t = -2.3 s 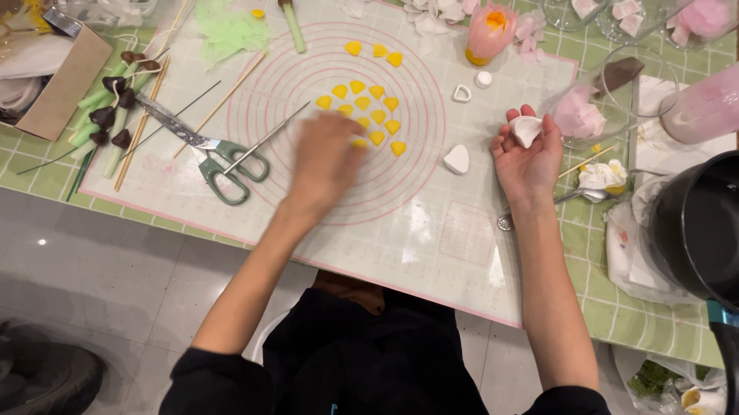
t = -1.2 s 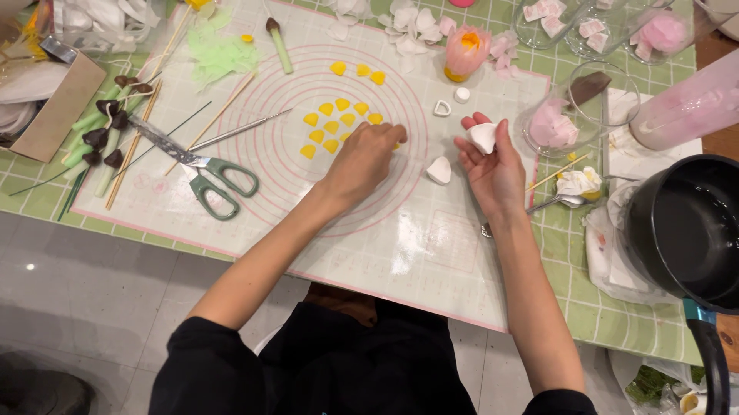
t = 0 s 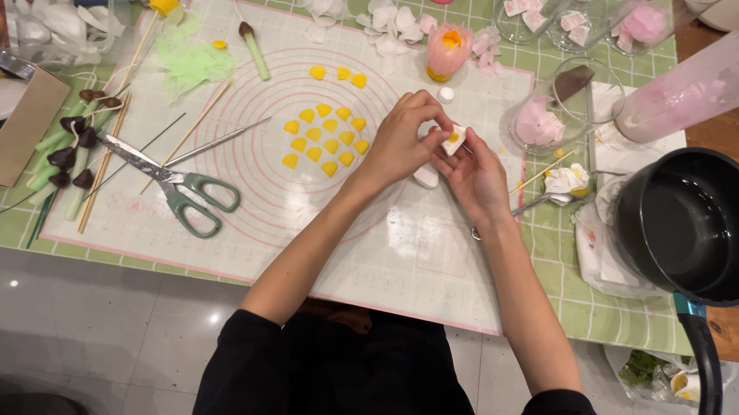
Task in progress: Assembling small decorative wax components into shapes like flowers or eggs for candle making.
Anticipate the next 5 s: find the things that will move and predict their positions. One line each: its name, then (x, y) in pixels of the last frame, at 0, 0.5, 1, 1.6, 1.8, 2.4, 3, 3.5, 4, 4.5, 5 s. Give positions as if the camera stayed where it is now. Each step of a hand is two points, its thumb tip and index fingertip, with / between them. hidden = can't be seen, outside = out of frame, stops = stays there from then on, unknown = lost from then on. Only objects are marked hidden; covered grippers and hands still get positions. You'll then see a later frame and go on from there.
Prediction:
white concave petal mold half: (455, 138) (453, 142) (473, 132) (464, 135) (466, 133) (467, 133) hidden hidden (466, 138) stops
white convex petal mold half: (426, 176) (426, 176) (431, 171) (442, 129) (443, 128) (450, 132) (452, 137) (459, 135) (466, 127) stops
yellow wax petal: (454, 137) (450, 147) (473, 135) (463, 139) (463, 137) hidden hidden hidden hidden hidden hidden
left hand: (442, 131)/(443, 125) (441, 142)/(443, 136) (434, 187)/(441, 153) (452, 146)/(448, 115) (455, 144)/(449, 112) (466, 146)/(454, 118) (461, 162)/(452, 120) (458, 133)/(458, 117) (463, 140)/(463, 127) (469, 146)/(465, 123) (467, 147)/(464, 126)
right hand: (472, 130)/(445, 126) (470, 131)/(445, 129) (498, 126)/(472, 118) (463, 146)/(454, 122) (466, 143)/(456, 119) (488, 130)/(462, 127) (468, 138)/(455, 130) (472, 140)/(460, 113) (468, 146)/(477, 107) (476, 144)/(471, 111) (475, 144)/(470, 119)

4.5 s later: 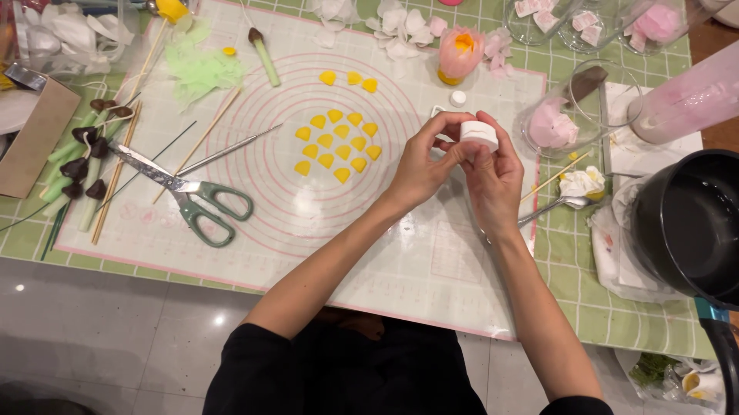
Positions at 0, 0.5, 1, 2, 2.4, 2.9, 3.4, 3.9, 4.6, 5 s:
white concave petal mold half: (478, 141) (472, 140) (465, 138) (461, 143) (463, 145) (468, 140) (455, 148) (460, 145) (466, 140) (483, 135)
white convex petal mold half: (479, 131) (474, 132) (465, 131) (460, 135) (462, 137) (467, 133) (453, 141) (460, 131) (454, 146) (442, 170)
left hand: (479, 149)/(474, 125) (476, 150)/(472, 128) (462, 142)/(462, 123) (463, 141)/(460, 132) (466, 143)/(459, 136) (466, 142)/(464, 131) (457, 139)/(459, 141) (460, 133)/(446, 107) (455, 138)/(455, 132) (445, 196)/(431, 181)
right hand: (486, 146)/(479, 113) (484, 146)/(478, 120) (466, 150)/(473, 124) (460, 146)/(461, 131) (468, 145)/(461, 132) (471, 140)/(468, 125) (456, 147)/(452, 135) (462, 141)/(466, 121) (464, 149)/(468, 129) (511, 137)/(483, 122)

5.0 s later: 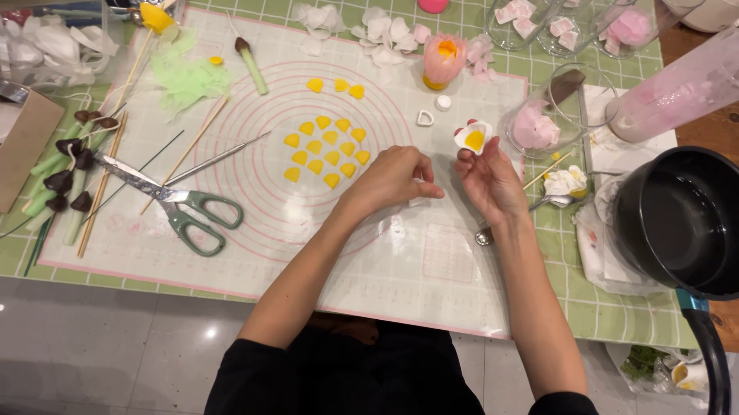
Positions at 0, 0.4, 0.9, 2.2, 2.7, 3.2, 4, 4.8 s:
white concave petal mold half: (472, 137) (465, 141) (463, 148) (467, 168) (472, 169) stops
white convex petal mold half: (430, 171) (418, 189) stops
yellow wax petal: (475, 141) (466, 144) (457, 149) (456, 144) (454, 147) (452, 150) (298, 105) (287, 105)
left hand: (437, 197)/(423, 183) (440, 135)/(441, 130) (455, 161)/(444, 149) (446, 143)/(443, 136) (447, 151)/(443, 149) (445, 150)/(443, 147) (293, 98)/(290, 96) (301, 154)/(304, 149)
right hand: (499, 138)/(472, 125) (494, 142)/(464, 138) (473, 149)/(464, 139) (460, 151)/(449, 142) (446, 157)/(453, 134) (450, 156)/(452, 149) (460, 146)/(456, 144) (484, 136)/(473, 142)

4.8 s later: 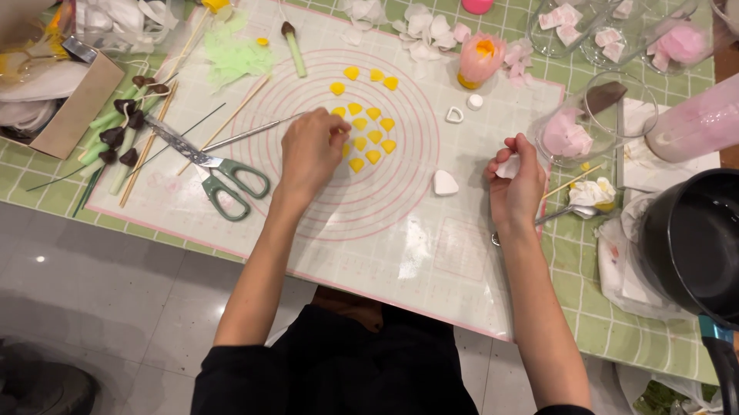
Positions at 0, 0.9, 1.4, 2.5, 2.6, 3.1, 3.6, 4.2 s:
white concave petal mold half: (508, 167) (511, 166) (511, 166) (513, 157) (508, 158) (501, 157) (496, 149) hidden
yellow wax petal: (326, 153) (326, 153) (326, 153) (326, 153) (326, 153) hidden hidden (504, 134)
metal needle tool: (249, 133) (261, 128) (278, 183) (226, 167) (252, 166) stops
left hand: (342, 135)/(346, 131) (264, 128)/(261, 122) (280, 186)/(279, 181) (282, 151)/(278, 140) (314, 160)/(310, 143) (322, 159)/(325, 149) (332, 135)/(333, 127) (493, 151)/(493, 147)
right hand: (523, 138)/(511, 144) (523, 138)/(516, 145) (523, 138)/(514, 145) (531, 136)/(513, 132) (520, 141)/(507, 132) (514, 140)/(499, 133) (513, 137)/(496, 126) (518, 138)/(503, 137)

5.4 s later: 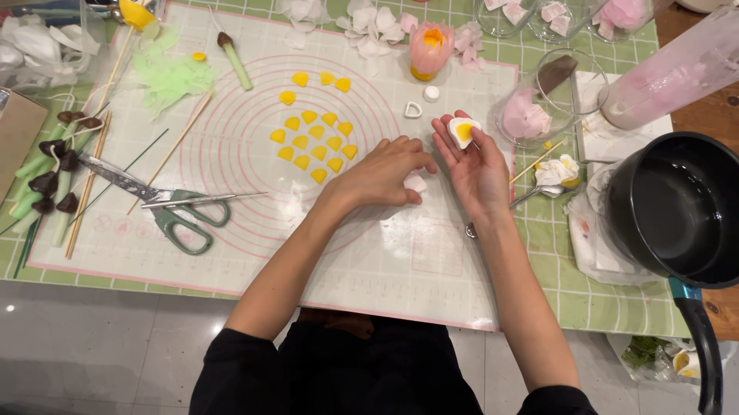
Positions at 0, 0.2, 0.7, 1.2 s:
white convex petal mold half: (416, 182) (415, 183) (418, 128) (443, 143)
left hand: (414, 205)/(430, 175) (413, 205)/(428, 177) (423, 157)/(434, 115) (444, 166)/(452, 114)
right hand: (476, 130)/(457, 115) (473, 130)/(456, 116) (473, 130)/(455, 117) (470, 132)/(439, 126)

